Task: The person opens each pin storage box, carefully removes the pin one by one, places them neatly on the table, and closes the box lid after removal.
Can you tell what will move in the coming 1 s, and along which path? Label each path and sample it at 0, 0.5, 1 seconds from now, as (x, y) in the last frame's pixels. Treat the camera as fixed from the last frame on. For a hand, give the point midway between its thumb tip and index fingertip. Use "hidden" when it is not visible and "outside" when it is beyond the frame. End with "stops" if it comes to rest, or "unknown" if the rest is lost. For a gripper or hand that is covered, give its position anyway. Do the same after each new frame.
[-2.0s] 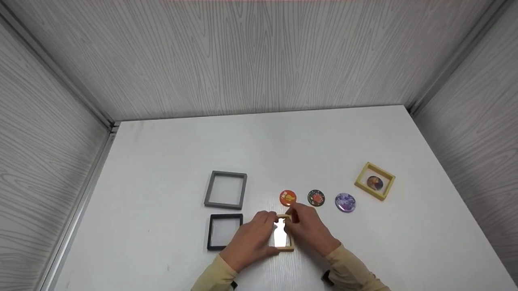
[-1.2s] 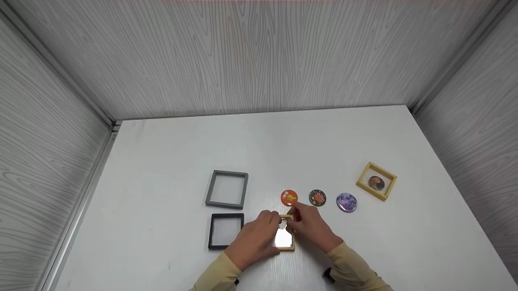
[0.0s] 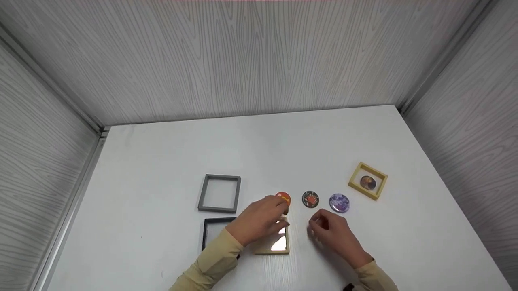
left hand: (283, 214) (318, 190) (349, 176)
right hand: (307, 219) (348, 204) (369, 199)

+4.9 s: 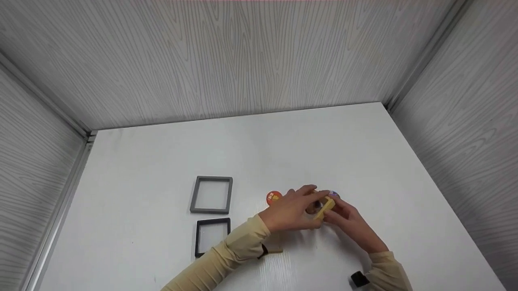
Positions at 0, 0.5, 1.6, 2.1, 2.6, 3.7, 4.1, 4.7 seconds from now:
yellow square pin storage box: (319, 206) (315, 215) (310, 227) (308, 230) (309, 231) (311, 236) (308, 231) (305, 229)
round orange and dark blue pin: (315, 207) (311, 216) (306, 225) (306, 229) (306, 231) (306, 235) (299, 229) (298, 228)
left hand: (322, 202) (320, 210) (315, 225) (315, 227) (315, 229) (314, 234) (312, 225) (309, 221)
right hand: (321, 197) (317, 204) (306, 215) (307, 218) (308, 219) (311, 222) (310, 219) (314, 217)

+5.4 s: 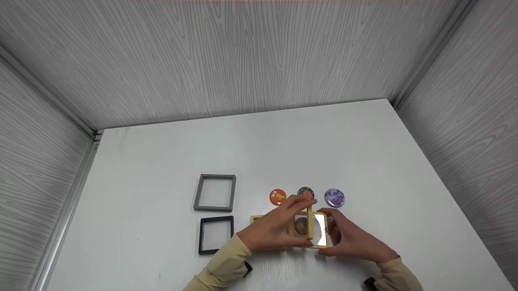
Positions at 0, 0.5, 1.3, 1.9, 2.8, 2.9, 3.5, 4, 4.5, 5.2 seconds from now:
yellow square pin storage box: (309, 227) (308, 227) (307, 229) (306, 229) (299, 228) (299, 228) (300, 228) (307, 229) stops
round orange and dark blue pin: (302, 226) (304, 225) (303, 228) (304, 227) hidden hidden hidden (331, 215) (356, 200) (361, 195)
left hand: (311, 218) (302, 220) (295, 224) (297, 223) (299, 223) (299, 223) (300, 222) stops
right hand: (314, 227) (314, 225) (314, 226) (310, 219) (292, 222) (292, 222) (297, 227) (321, 211) (346, 195) (353, 190)

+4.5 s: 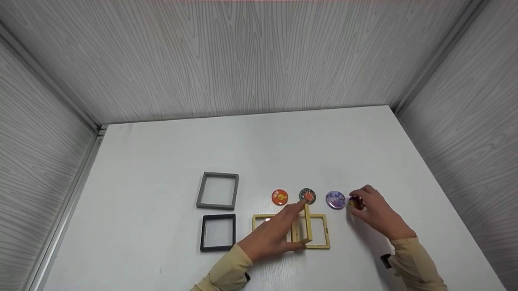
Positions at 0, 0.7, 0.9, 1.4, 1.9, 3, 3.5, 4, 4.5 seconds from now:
left hand: (303, 219) (304, 220) (304, 220) (306, 221) (309, 221) (311, 228) stops
right hand: (347, 198) (354, 193) (353, 194) (338, 198) (312, 203) (318, 211) stops

